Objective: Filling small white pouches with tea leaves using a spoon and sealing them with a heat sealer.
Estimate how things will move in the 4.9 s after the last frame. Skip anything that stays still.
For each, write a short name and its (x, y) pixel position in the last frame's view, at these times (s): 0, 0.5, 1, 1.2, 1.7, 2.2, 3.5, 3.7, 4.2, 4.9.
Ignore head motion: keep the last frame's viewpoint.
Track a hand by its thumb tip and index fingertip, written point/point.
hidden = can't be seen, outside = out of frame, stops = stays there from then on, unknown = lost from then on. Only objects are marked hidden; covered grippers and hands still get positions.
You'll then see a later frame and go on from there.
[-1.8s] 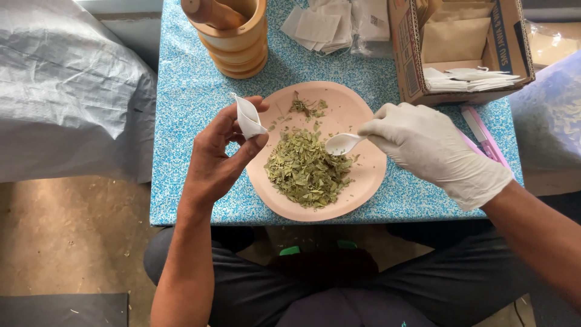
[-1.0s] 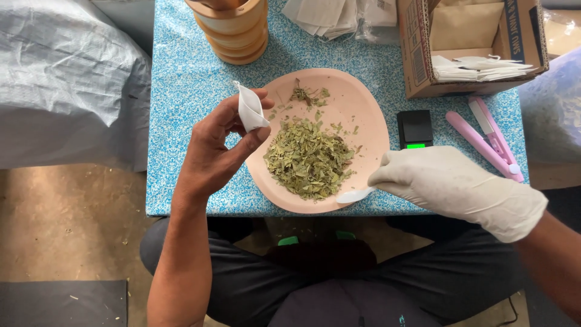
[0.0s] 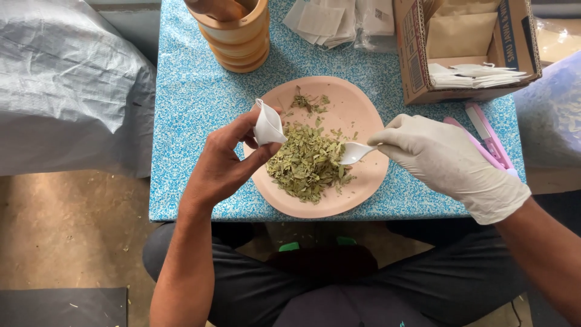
small white tea pouch: (268, 125) (291, 139) (303, 148) (305, 149) (308, 148) (311, 143) (297, 126) (300, 129) (316, 135) (312, 127)
white plastic spoon: (365, 150) (373, 139) (370, 129) (363, 130) (348, 131) (335, 126) (352, 151) (351, 148) (345, 149) (345, 149)
left hand: (278, 146)/(277, 116) (290, 159)/(290, 127) (299, 167)/(300, 136) (301, 169)/(304, 138) (306, 168)/(308, 142) (304, 168)/(309, 132) (298, 146)/(301, 127) (297, 150)/(302, 132) (304, 155)/(314, 132) (301, 143)/(313, 133)
right hand: (381, 149)/(369, 144) (389, 141)/(376, 134) (391, 131)/(376, 121) (383, 131)/(365, 125) (375, 124)/(365, 124) (374, 96)/(371, 122) (364, 156)/(363, 150) (364, 165)/(358, 152) (340, 149)/(337, 137) (328, 127)/(322, 125)

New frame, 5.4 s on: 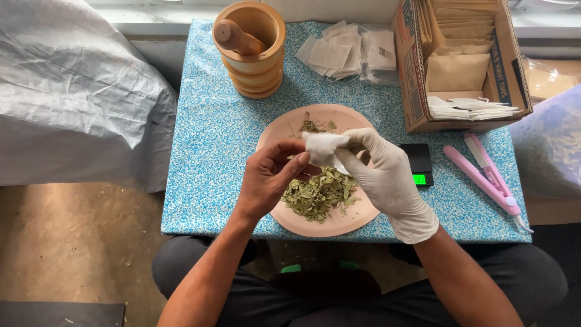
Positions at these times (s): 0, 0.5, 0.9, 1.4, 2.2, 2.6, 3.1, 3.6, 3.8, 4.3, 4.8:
small white tea pouch: (324, 150) (317, 153) (321, 147) (322, 154) (331, 172) (418, 145) (429, 158) stops
left hand: (307, 157)/(310, 146) (311, 158)/(307, 151) (306, 155)/(306, 150) (308, 156)/(308, 151) (331, 184)/(333, 150) (281, 146)/(275, 113) (271, 140)/(267, 113) (253, 133)/(251, 111) (243, 128)/(240, 110) (249, 128)/(248, 114) (250, 129)/(251, 118)
right hand: (336, 150)/(339, 146) (311, 159)/(314, 157) (327, 147)/(330, 144) (332, 151)/(337, 126) (341, 172)/(330, 147) (437, 142)/(427, 132) (453, 153)/(445, 137) (504, 155)/(521, 128) (479, 180)/(504, 149) (481, 180)/(501, 153) (484, 176)/(474, 183)

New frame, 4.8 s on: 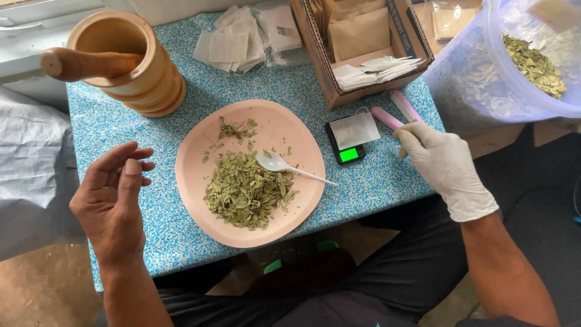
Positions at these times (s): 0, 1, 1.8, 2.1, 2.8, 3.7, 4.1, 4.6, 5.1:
small white tea pouch: (354, 131) (354, 131) (350, 126) (309, 143) (216, 159) (231, 153) (219, 151) (174, 157) (185, 161)
white plastic spoon: (290, 168) (290, 168) (290, 168) (290, 168) (290, 168) (290, 168) (290, 168) (293, 164) (279, 123)
left hand: (134, 161)/(133, 147) (133, 164)/(132, 149) (141, 163)/(141, 149) (228, 192)/(217, 159) (207, 179)/(217, 163) (229, 180)/(225, 148) (194, 176)/(195, 147) (180, 182)/(173, 149) (181, 183)/(183, 156)
right hand: (403, 134)/(398, 143) (386, 126)/(387, 156) (374, 127)/(377, 135) (334, 148)/(329, 146) (249, 183)/(232, 155) (229, 164)/(226, 163) (277, 134)/(272, 128) (297, 171)/(305, 163) (289, 118)/(297, 119)

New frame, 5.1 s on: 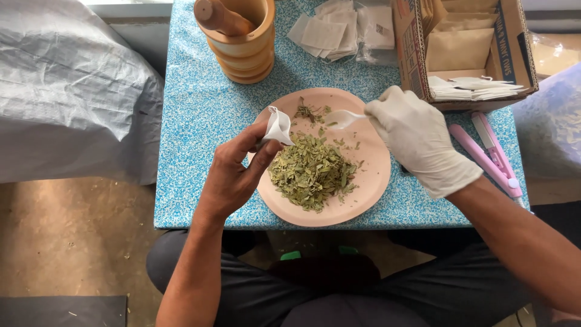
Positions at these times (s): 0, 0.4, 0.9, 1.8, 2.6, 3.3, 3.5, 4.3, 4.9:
small white tea pouch: (276, 128) (273, 128) (293, 137) (310, 153) (313, 158) (314, 156) (314, 154) (302, 149) (329, 141)
white plastic spoon: (355, 117) (333, 138) (364, 123) (357, 129) (355, 131) (353, 131) (355, 126) (358, 154) (362, 155)
left hand: (276, 146)/(282, 122) (271, 143)/(277, 122) (288, 154)/(291, 133) (309, 169)/(312, 131) (310, 184)/(312, 124) (313, 183)/(318, 127) (308, 179)/(317, 125) (312, 164)/(304, 109) (310, 160)/(322, 130)
right hand: (371, 114)/(378, 116) (343, 134)/(344, 135) (374, 120)/(374, 117) (374, 122)/(373, 117) (371, 117)/(375, 119) (401, 101)/(391, 123) (408, 99)/(393, 114) (363, 168)/(369, 152) (340, 142)/(340, 144)

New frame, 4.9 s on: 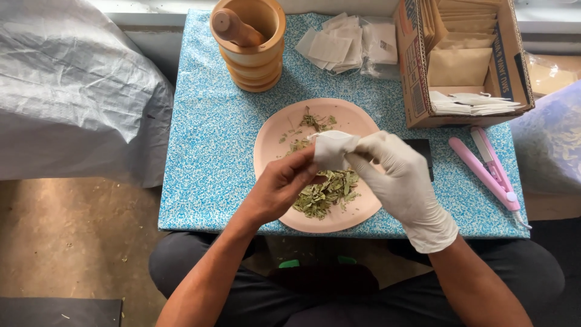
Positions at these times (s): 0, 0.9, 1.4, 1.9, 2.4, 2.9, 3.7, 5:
small white tea pouch: (333, 151) (340, 160) (437, 151) (428, 148) stops
left hand: (314, 168)/(327, 140) (322, 170)/(329, 141) (293, 152)/(289, 109) (293, 156)/(289, 116) (284, 145)/(292, 126) (278, 131)/(284, 116) (270, 130)/(277, 116) (270, 133)/(278, 119)
right hand: (344, 151)/(344, 154) (361, 163)/(356, 147) (451, 147)/(451, 137) (526, 143)/(511, 156) (516, 120)/(508, 118) (495, 134)/(486, 143) (467, 155)/(452, 166) (459, 160)/(444, 152)

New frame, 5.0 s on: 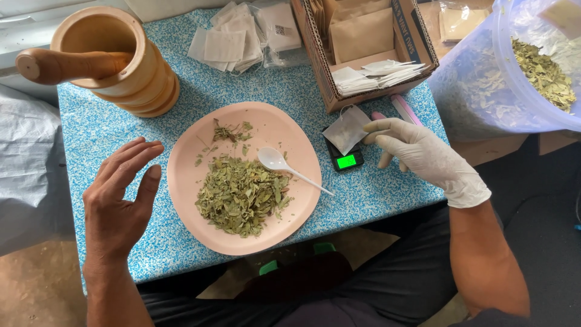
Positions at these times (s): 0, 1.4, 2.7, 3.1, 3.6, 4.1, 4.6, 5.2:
small white tea pouch: (348, 130) (348, 130) (253, 176) (269, 178) (265, 166) (221, 163) (224, 170) (245, 174)
white plastic spoon: (289, 168) (289, 168) (289, 168) (289, 167) (288, 166) (288, 164) (298, 147) (286, 163)
left hand: (158, 167)/(162, 149) (157, 169)/(161, 151) (239, 192)/(206, 159) (246, 193)/(240, 159) (245, 191)/(229, 153) (205, 184)/(195, 152) (207, 191)/(186, 150) (230, 201)/(211, 156)
right hand: (377, 138)/(363, 132) (387, 132)/(379, 132) (255, 196)/(257, 196) (254, 187)/(257, 183) (276, 168)/(277, 160) (286, 177)/(294, 161) (301, 148)/(303, 144) (285, 163)/(283, 159)

